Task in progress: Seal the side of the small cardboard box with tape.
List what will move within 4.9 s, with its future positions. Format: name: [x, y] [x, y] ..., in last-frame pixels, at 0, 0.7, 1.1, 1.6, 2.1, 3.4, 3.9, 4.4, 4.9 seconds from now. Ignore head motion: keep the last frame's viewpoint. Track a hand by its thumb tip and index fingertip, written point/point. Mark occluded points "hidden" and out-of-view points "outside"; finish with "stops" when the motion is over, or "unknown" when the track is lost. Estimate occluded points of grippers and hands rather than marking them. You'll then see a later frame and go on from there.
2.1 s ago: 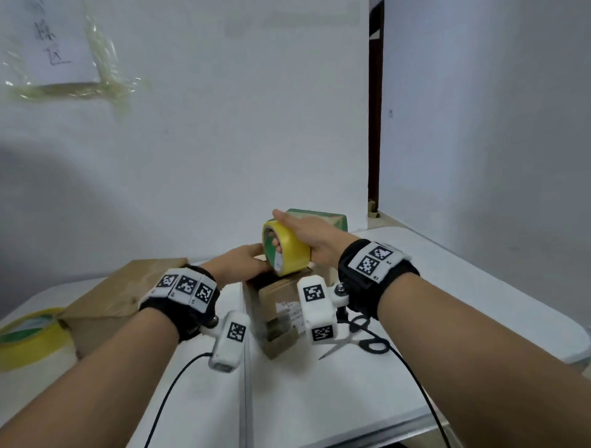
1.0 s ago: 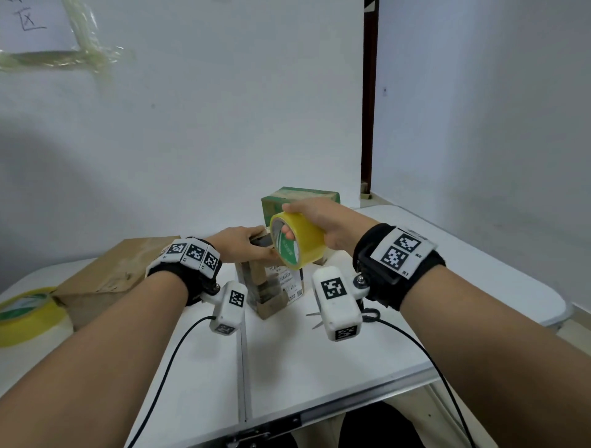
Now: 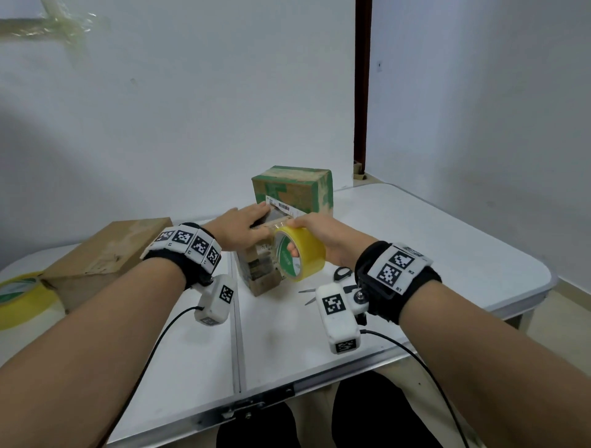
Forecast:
yellow tape roll: [299, 251] [294, 256] [300, 277] [295, 281] [290, 277] [290, 277] [290, 277] [262, 278] [258, 282]
small cardboard box with white label: [261, 257] [264, 258] [267, 259] [270, 257] [270, 253] [266, 249] [260, 241] stops
black-handled scissors: [327, 285] [327, 285] [333, 285] [338, 286] [343, 286] [257, 199] [257, 211] [257, 215] [256, 216]
left hand: [274, 228]/[271, 209] [279, 215]/[281, 208] [279, 216]/[283, 210] [286, 228]/[285, 213] [284, 235]/[281, 206] [262, 247]/[267, 189] [220, 222]/[226, 212] [268, 255]/[264, 259] [270, 252]/[267, 264]
right hand: [288, 222]/[283, 231] [293, 228]/[283, 243] [294, 245]/[289, 260] [289, 245]/[285, 268] [359, 288]/[339, 275] [281, 214]/[266, 199] [273, 227]/[268, 208] [269, 231]/[268, 210] [269, 232]/[268, 211]

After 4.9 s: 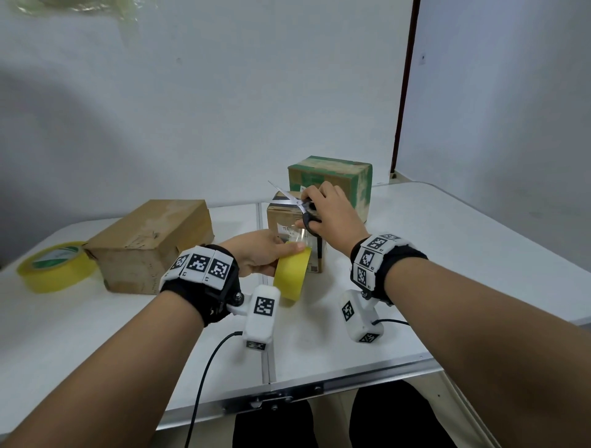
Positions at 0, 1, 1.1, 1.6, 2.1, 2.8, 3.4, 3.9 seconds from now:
yellow tape roll: [292, 273] [284, 288] [284, 290] [285, 289] [286, 289] [285, 290] [286, 289] [249, 288]
black-handled scissors: [300, 204] [302, 198] [302, 198] [329, 217] [349, 239] [334, 235] [332, 235] [353, 267]
left hand: [307, 244]/[303, 255] [296, 250]/[284, 234] [297, 252]/[287, 236] [297, 254]/[299, 247] [299, 253]/[302, 247] [298, 254]/[300, 248] [298, 255]/[300, 250] [269, 258]/[277, 258]
right hand: [305, 223]/[305, 201] [305, 218]/[307, 197] [307, 216]/[306, 195] [321, 218]/[324, 228] [352, 251]/[353, 253] [328, 245]/[335, 248] [331, 249]/[339, 250] [353, 278]/[350, 282]

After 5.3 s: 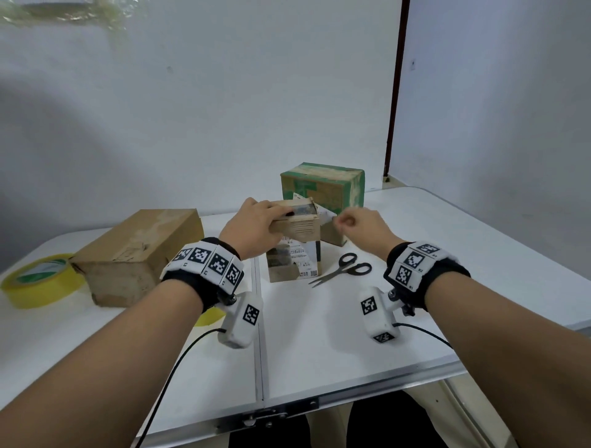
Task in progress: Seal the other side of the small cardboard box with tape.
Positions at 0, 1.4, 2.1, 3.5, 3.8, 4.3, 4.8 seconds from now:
small cardboard box with white label: [294, 241] [293, 243] [289, 236] [314, 246] [316, 251] [315, 250] [300, 249]
left hand: [278, 229]/[292, 206] [281, 239]/[289, 211] [280, 213]/[267, 208] [312, 224]/[293, 212] [311, 227]/[300, 213] [306, 218]/[300, 211] [282, 213]/[280, 207]
right hand: [339, 223]/[333, 222] [314, 246]/[290, 202] [297, 208]/[298, 204] [305, 205]/[306, 189] [311, 208]/[308, 204] [309, 210]/[311, 206] [290, 214]/[304, 191]

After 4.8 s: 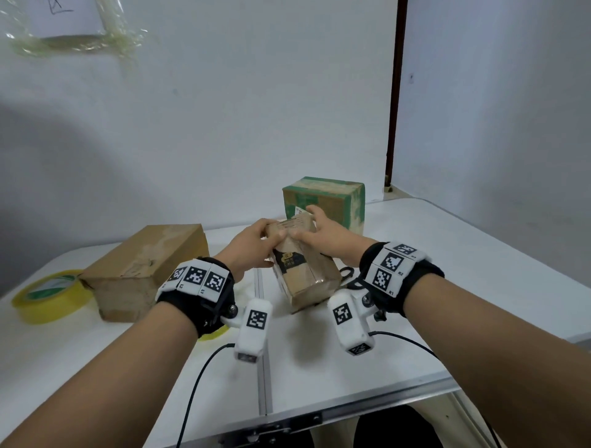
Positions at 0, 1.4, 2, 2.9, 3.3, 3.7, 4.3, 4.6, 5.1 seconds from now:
yellow tape roll: [215, 331] [277, 223] [292, 222] [299, 230] [297, 229] [297, 236] [299, 238] [308, 220] [310, 216]
small cardboard box with white label: [302, 263] [297, 277] stops
left hand: [284, 228]/[282, 222] [285, 233]/[281, 175] [293, 238]/[302, 178] [269, 214]/[292, 193] [266, 210]/[288, 187] [269, 216]/[291, 195] [270, 219]/[292, 197] [292, 209]/[298, 195] [287, 203]/[288, 206]
right hand: [291, 229]/[305, 206] [300, 171]/[283, 194] [306, 198]/[298, 197] [306, 217]/[287, 218] [286, 217]/[282, 222] [293, 233]/[285, 232] [304, 246]/[286, 229] [299, 230]/[290, 208] [300, 227]/[301, 205]

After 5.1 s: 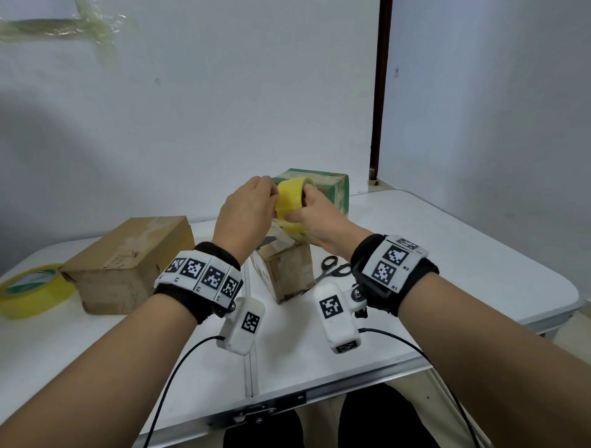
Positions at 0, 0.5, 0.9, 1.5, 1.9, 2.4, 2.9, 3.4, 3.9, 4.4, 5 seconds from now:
yellow tape roll: [292, 203] [298, 213] [297, 205] [289, 229] [289, 229] [288, 226] [288, 216] [302, 239] stops
small cardboard box with white label: [283, 264] [283, 264] [283, 264] [282, 283] stops
left hand: [271, 192]/[272, 195] [281, 201]/[281, 207] [260, 216]/[252, 203] [274, 247]/[256, 260] [286, 183]/[274, 195] [273, 186]/[265, 194] [241, 192]/[238, 200] [232, 235]/[228, 242] [241, 248]/[241, 253] [243, 277]/[248, 272] [241, 229]/[259, 242]
right hand: [284, 216]/[285, 194] [275, 209]/[295, 187] [292, 172]/[290, 175] [272, 198]/[270, 201] [278, 194]/[267, 200] [279, 184]/[270, 187] [267, 178]/[297, 194] [280, 206]/[288, 211] [283, 207]/[291, 210] stops

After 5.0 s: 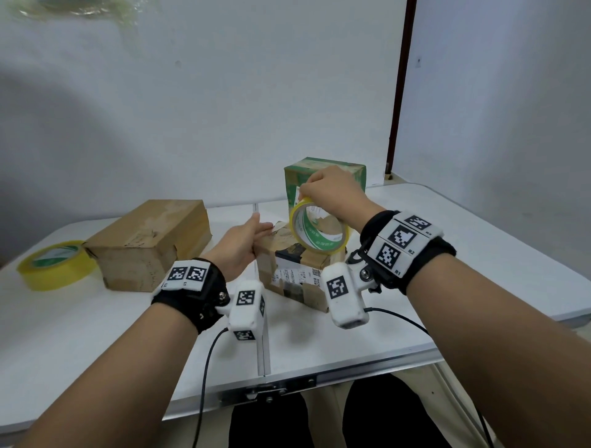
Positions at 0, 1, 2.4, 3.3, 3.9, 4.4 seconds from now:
yellow tape roll: [319, 224] [318, 224] [307, 221] [328, 265] stops
small cardboard box with white label: [295, 268] [301, 267] [300, 255] [303, 245] stops
left hand: [257, 215]/[274, 228] [270, 220]/[266, 247] [300, 253]/[289, 227] [300, 248]/[284, 232] [297, 230]/[283, 208] [300, 219]/[298, 209]
right hand: [305, 193]/[308, 201] [311, 190]/[313, 203] [298, 189]/[292, 204] [317, 237]/[312, 256] [320, 242]/[316, 256] [319, 239]/[316, 250]

